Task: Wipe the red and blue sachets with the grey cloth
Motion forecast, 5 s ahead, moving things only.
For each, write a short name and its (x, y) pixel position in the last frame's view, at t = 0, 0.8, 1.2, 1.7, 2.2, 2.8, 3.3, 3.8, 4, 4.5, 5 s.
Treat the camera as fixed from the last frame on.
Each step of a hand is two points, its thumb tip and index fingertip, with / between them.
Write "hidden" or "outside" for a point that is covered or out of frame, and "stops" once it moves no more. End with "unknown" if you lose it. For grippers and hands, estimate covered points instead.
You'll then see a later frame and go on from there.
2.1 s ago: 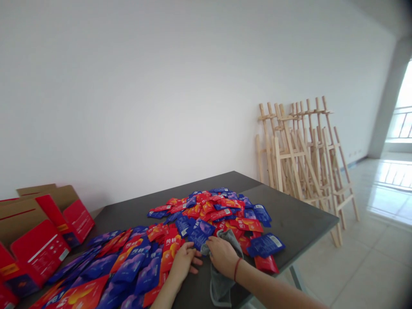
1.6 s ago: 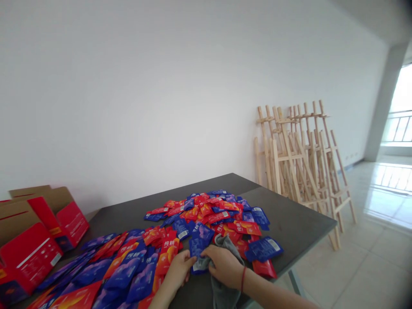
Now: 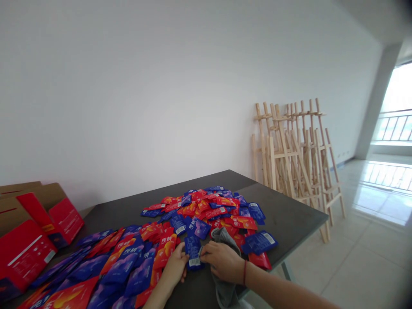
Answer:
grey cloth: (225, 273) (224, 274) (224, 275) (224, 273) (223, 274) (220, 270) (222, 272) (222, 273) (222, 273) (219, 273) (212, 265)
left hand: (192, 253)/(190, 245) (189, 260)/(187, 244) (186, 262)/(189, 246) (185, 258)/(190, 243) (187, 258)/(190, 239) (187, 258)/(186, 238) (197, 249)/(196, 235) (196, 258)/(197, 247) (195, 258)/(196, 249) (193, 269)/(190, 238) (196, 271)/(187, 235)
right hand: (211, 269)/(199, 264) (208, 275)/(197, 275) (206, 276)/(194, 274) (209, 258)/(202, 255) (205, 261)/(192, 258) (203, 256)/(196, 253) (206, 265)/(201, 265) (206, 253)/(195, 244) (207, 254)/(200, 251) (199, 259)/(192, 257) (196, 251)/(191, 252)

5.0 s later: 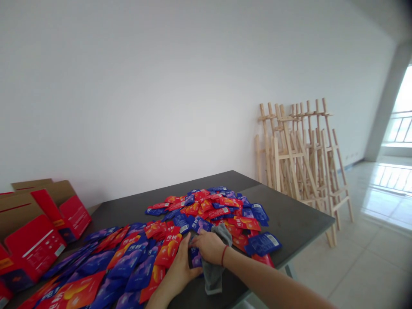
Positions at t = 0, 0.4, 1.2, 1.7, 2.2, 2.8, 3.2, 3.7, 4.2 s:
grey cloth: (215, 264) (227, 274) (233, 279) (220, 270) (232, 264) (227, 263) (227, 253) stops
blue sachet: (196, 255) (199, 257) (199, 257) (200, 257) (200, 257) (205, 253) (204, 249) (171, 251) (169, 258)
left hand: (199, 269)/(190, 234) (199, 274)/(196, 238) (198, 278)/(195, 238) (197, 278)/(194, 238) (195, 278)/(193, 240) (208, 266)/(201, 243) (207, 261)/(205, 244) (166, 263)/(170, 245) (179, 229)/(173, 224)
right hand: (199, 250)/(194, 250) (208, 260)/(198, 266) (213, 273)/(202, 278) (203, 250)/(199, 251) (215, 280)/(202, 281) (213, 252)/(206, 251) stops

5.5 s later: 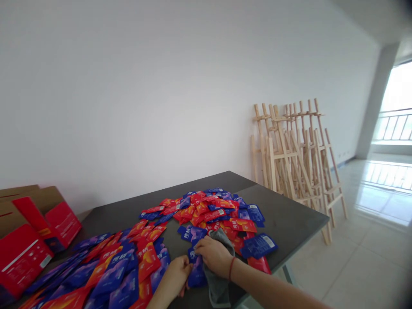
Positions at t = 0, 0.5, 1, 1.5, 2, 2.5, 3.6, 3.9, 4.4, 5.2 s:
grey cloth: (219, 276) (222, 276) (216, 275) (229, 280) (231, 282) (222, 277) (230, 280) (222, 274) (217, 274) (217, 272)
blue sachet: (196, 269) (196, 267) (195, 269) (197, 267) (197, 267) (198, 267) (198, 268) (179, 261) (131, 262) (147, 260)
blue sachet: (192, 234) (192, 234) (192, 234) (192, 234) (192, 234) (192, 234) (192, 234) (192, 234) (191, 233) (193, 252)
left hand: (192, 263)/(191, 270) (196, 265)/(192, 271) (196, 265)/(191, 273) (195, 264)/(193, 273) (190, 264)/(193, 271) (190, 266)/(192, 273) (192, 265)/(192, 273) (175, 255)/(171, 265) (122, 260)/(117, 269) (189, 261)/(186, 255)
right hand: (202, 258)/(194, 258) (202, 265)/(192, 263) (196, 264)/(191, 264) (207, 275)/(196, 278) (215, 285)/(204, 295) (206, 256)/(201, 254) (211, 283)/(200, 285) (205, 260)/(201, 261) (200, 254)/(195, 239) (204, 247)/(197, 244)

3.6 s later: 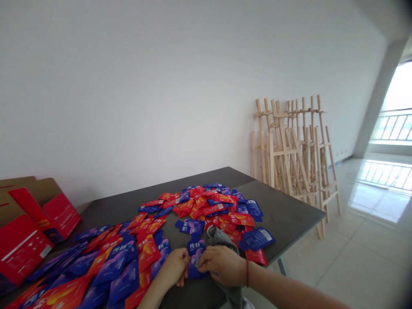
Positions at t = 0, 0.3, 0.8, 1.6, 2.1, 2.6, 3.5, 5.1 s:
grey cloth: (228, 271) (220, 266) (215, 265) (215, 264) (207, 257) (222, 268) (210, 257) (216, 261)
blue sachet: (196, 259) (178, 253) (130, 254) (147, 250) stops
blue sachet: (191, 227) (191, 227) (189, 227) (191, 246) stops
left hand: (191, 256)/(190, 264) (174, 247)/(170, 257) (122, 251)/(117, 260) (188, 253)/(185, 248) (188, 264)/(186, 251) (187, 266)/(182, 236) (187, 267)/(184, 237) (191, 248)/(191, 256)
right hand: (209, 274)/(198, 276) (203, 252)/(199, 253) (199, 247)/(194, 232) (203, 240)/(196, 237) (193, 237)/(192, 239) (198, 256)/(194, 256) (190, 241)/(190, 242) (198, 248)/(189, 244)

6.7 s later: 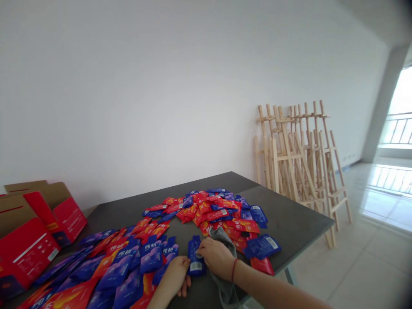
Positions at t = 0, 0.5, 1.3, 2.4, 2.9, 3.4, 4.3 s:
grey cloth: (225, 271) (228, 272) (221, 258) (223, 249) (222, 253) (221, 253) (223, 269)
blue sachet: (196, 257) (196, 255) (171, 244) (178, 249) (178, 249) (178, 249) (190, 286)
left hand: (194, 255)/(194, 269) (190, 255)/(190, 268) (177, 249)/(178, 241) unknown

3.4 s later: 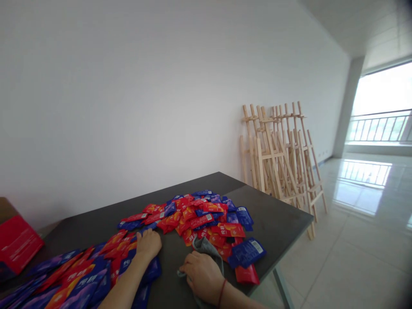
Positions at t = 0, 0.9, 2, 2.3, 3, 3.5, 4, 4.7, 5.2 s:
grey cloth: (206, 264) (208, 283) (210, 283) (210, 276) (211, 275) (213, 279) (210, 286) (205, 290) (202, 278)
blue sachet: (127, 264) (127, 264) (127, 264) (134, 267) (122, 272) (121, 269) (122, 279) stops
blue sachet: (151, 272) outside outside outside (171, 303) (179, 266) (177, 268) (176, 275) (178, 274)
left hand: (158, 238)/(157, 237) (168, 285)/(170, 276) (183, 302)/(194, 293) (158, 265)/(164, 250) (149, 290)/(154, 271) (140, 296)/(151, 278) (173, 270)/(177, 260) (166, 278)/(172, 277) (165, 280)/(174, 273)
right hand: (186, 278)/(180, 274) (189, 269)/(183, 268) (190, 267)/(184, 265) outside/(172, 304) outside/(177, 300) (190, 279)/(192, 278) (191, 269)/(184, 264) (181, 275)/(177, 275) (187, 255)/(186, 258)

